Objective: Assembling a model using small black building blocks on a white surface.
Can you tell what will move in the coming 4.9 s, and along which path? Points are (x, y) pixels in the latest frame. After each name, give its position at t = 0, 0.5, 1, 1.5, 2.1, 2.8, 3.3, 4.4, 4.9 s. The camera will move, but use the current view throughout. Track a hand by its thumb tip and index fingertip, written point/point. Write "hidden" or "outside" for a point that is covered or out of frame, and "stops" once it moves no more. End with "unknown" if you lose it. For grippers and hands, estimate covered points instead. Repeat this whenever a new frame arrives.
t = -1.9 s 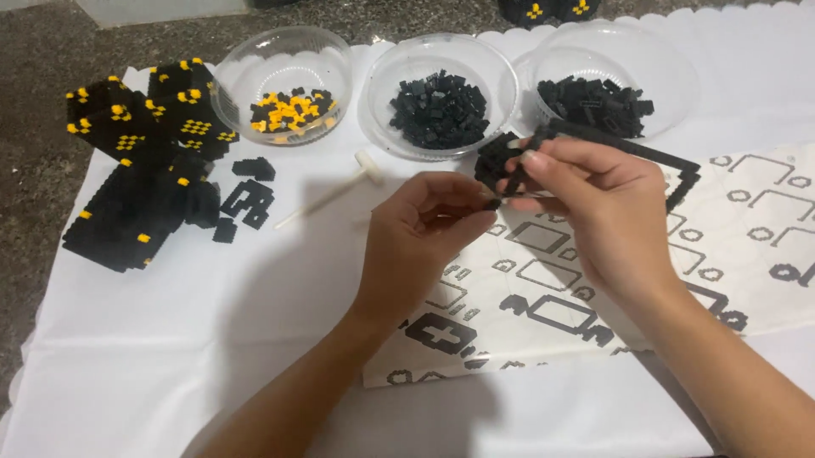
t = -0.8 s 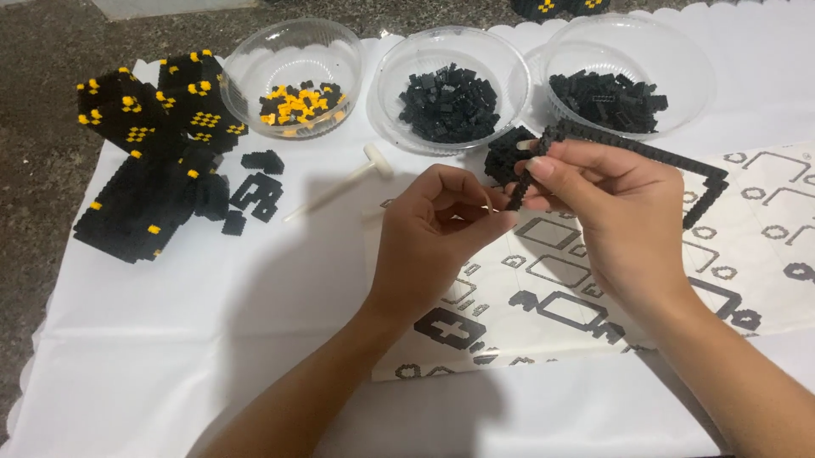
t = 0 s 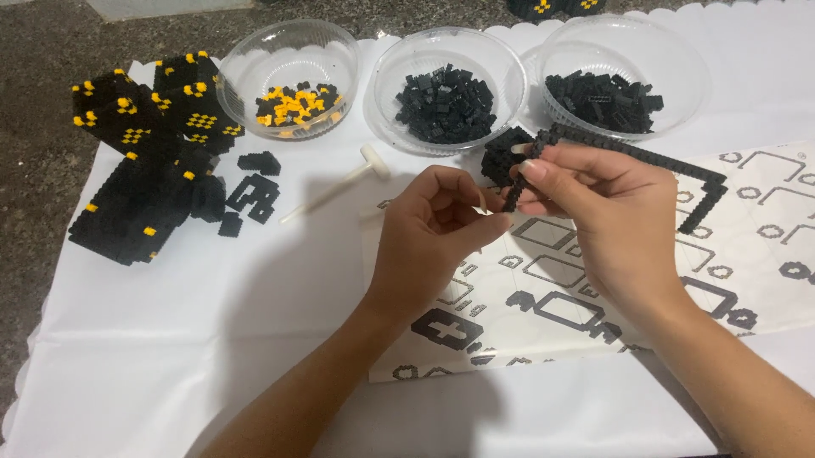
black U-shaped block frame: (637, 154) (642, 154) (640, 152) (638, 155) (641, 159) (645, 166) (627, 163) stops
right hand: (530, 168)/(535, 158) (531, 170)/(536, 156) (530, 169)/(535, 156) (530, 169)/(533, 157) (535, 170)/(538, 158) (531, 172)/(537, 161) (532, 173)/(526, 163) (520, 189)/(530, 178) (526, 186)/(534, 176)

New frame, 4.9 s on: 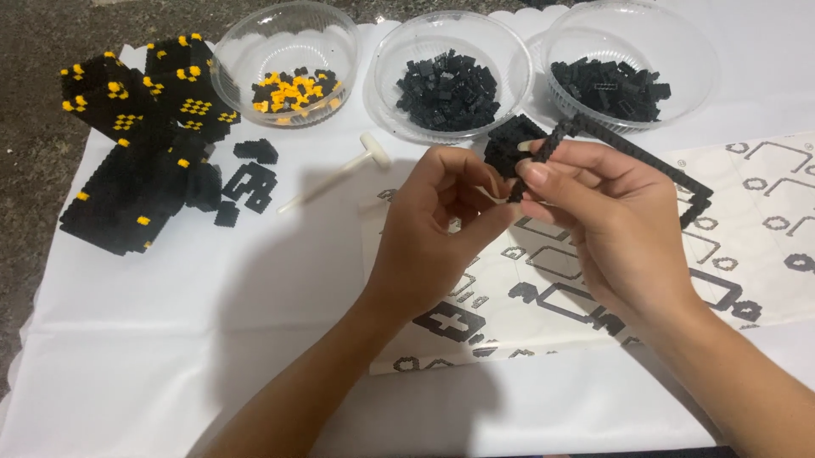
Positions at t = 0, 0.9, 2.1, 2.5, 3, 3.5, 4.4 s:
black U-shaped block frame: (642, 154) (649, 169) (650, 171) (630, 147) (605, 155) (597, 154) (494, 203)
left hand: (516, 211)/(490, 191) (513, 215)/(486, 207) (517, 217)/(481, 215) (517, 217)/(492, 200) (516, 209)/(481, 184) (516, 218)/(476, 187) (301, 196)/(321, 173)
right hand: (533, 174)/(540, 163) (534, 177)/(541, 173) (534, 182)/(538, 166) (529, 182)/(536, 162) (531, 186)/(539, 182) (530, 194)/(532, 182) (478, 234)/(457, 225)

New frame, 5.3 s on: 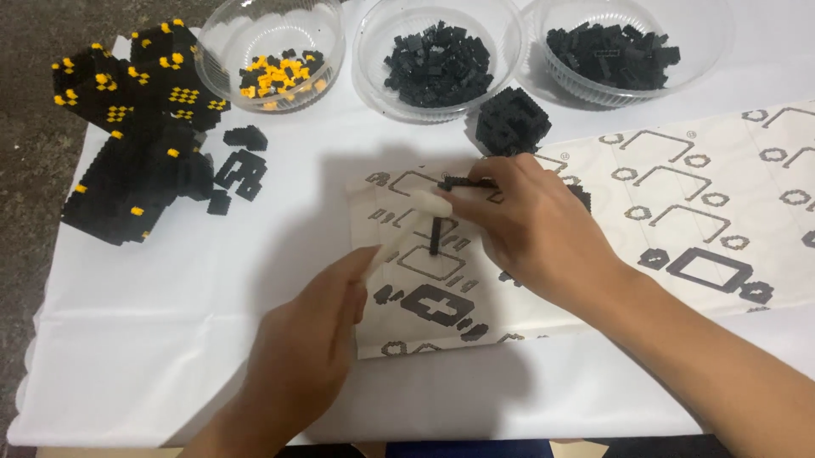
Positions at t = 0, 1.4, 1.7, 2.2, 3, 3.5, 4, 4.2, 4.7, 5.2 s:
black U-shaped block frame: (486, 184) (461, 191) (495, 189) (455, 191) (490, 176) (483, 202) (484, 202) (482, 200) (482, 172) (485, 150)
small white plastic mallet: (397, 239) (376, 265) (367, 257) (332, 83) (303, 110) (373, 163) (378, 199) (361, 179) (302, 176) (302, 176)
left hand: (352, 294)/(374, 254) (333, 317)/(355, 265) (326, 301)/(349, 254) (336, 105)/(343, 121) (295, 140)/(291, 150) (358, 183)/(364, 176) (368, 201)/(371, 213) (352, 175)/(346, 198) (390, 186)/(401, 165) (430, 212)/(435, 189)
right hand: (474, 213)/(439, 195) (486, 192)/(463, 175) (492, 158)/(465, 153) (465, 216)/(462, 193) (515, 178)/(501, 165) (502, 207)/(490, 183) (501, 206)/(491, 183) (498, 205)/(489, 190) (508, 173)/(505, 157) (513, 154)/(511, 129)

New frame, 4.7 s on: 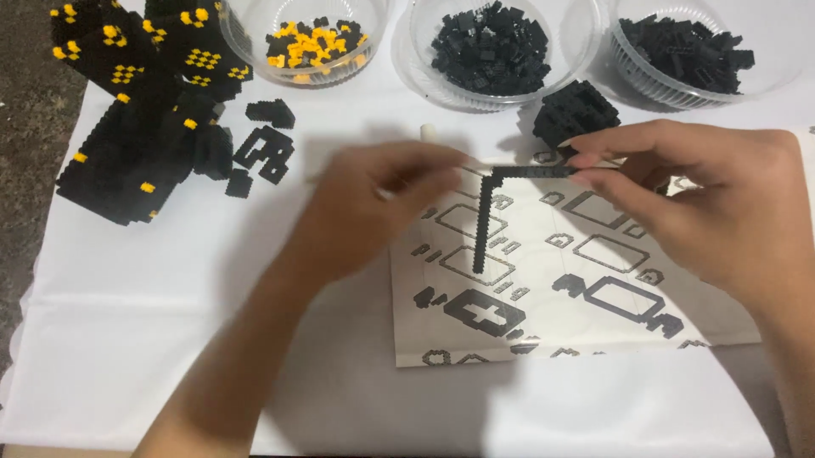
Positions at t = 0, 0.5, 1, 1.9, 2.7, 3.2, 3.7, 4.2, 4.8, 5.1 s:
black U-shaped block frame: (560, 172) (576, 147) (603, 99) (626, 94) (613, 93) (613, 94) (619, 124) (574, 69) (570, 77) (571, 84)
left hand: (455, 181)/(465, 157) (502, 214)/(503, 187) (494, 193)/(495, 166) (497, 193)/(504, 176) (490, 186)/(502, 172) (493, 190)/(506, 171) (493, 204)/(507, 173) (429, 159)/(447, 140) (429, 150)/(444, 132) (429, 150)/(441, 133)
right hand: (587, 175)/(587, 157) (599, 154)/(601, 125) (566, 188)/(558, 172) (520, 216)/(503, 199) (528, 221)/(511, 187) (534, 216)/(512, 190) (548, 193)/(523, 167) (669, 121)/(621, 92) (662, 111)/(609, 103) (676, 107)/(617, 109)

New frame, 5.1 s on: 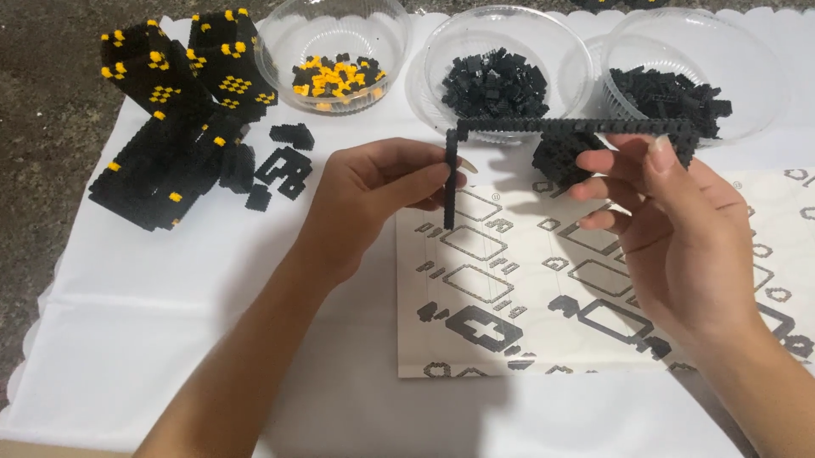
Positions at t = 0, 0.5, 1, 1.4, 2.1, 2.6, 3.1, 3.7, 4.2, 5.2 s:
black U-shaped block frame: (567, 125) (579, 134) (587, 133) (575, 133) (571, 126) (596, 127) (614, 118) (626, 113) stops
left hand: (441, 175)/(451, 161) (467, 206)/(472, 189) (467, 208)/(475, 195) (468, 204)/(472, 194) (456, 190)/(472, 169) (467, 196)/(477, 172) (440, 205)/(448, 209) (436, 178)/(442, 178) (431, 167)/(436, 173) (424, 159)/(427, 149)
right hand: (656, 148)/(607, 147) (667, 131)/(618, 153) (673, 130)/(636, 151) (656, 134)/(618, 149) (651, 135)/(614, 148) (702, 118)/(645, 109) (719, 109)/(678, 120) (726, 103)/(687, 118) (721, 110)/(683, 120) (719, 113)/(683, 118)

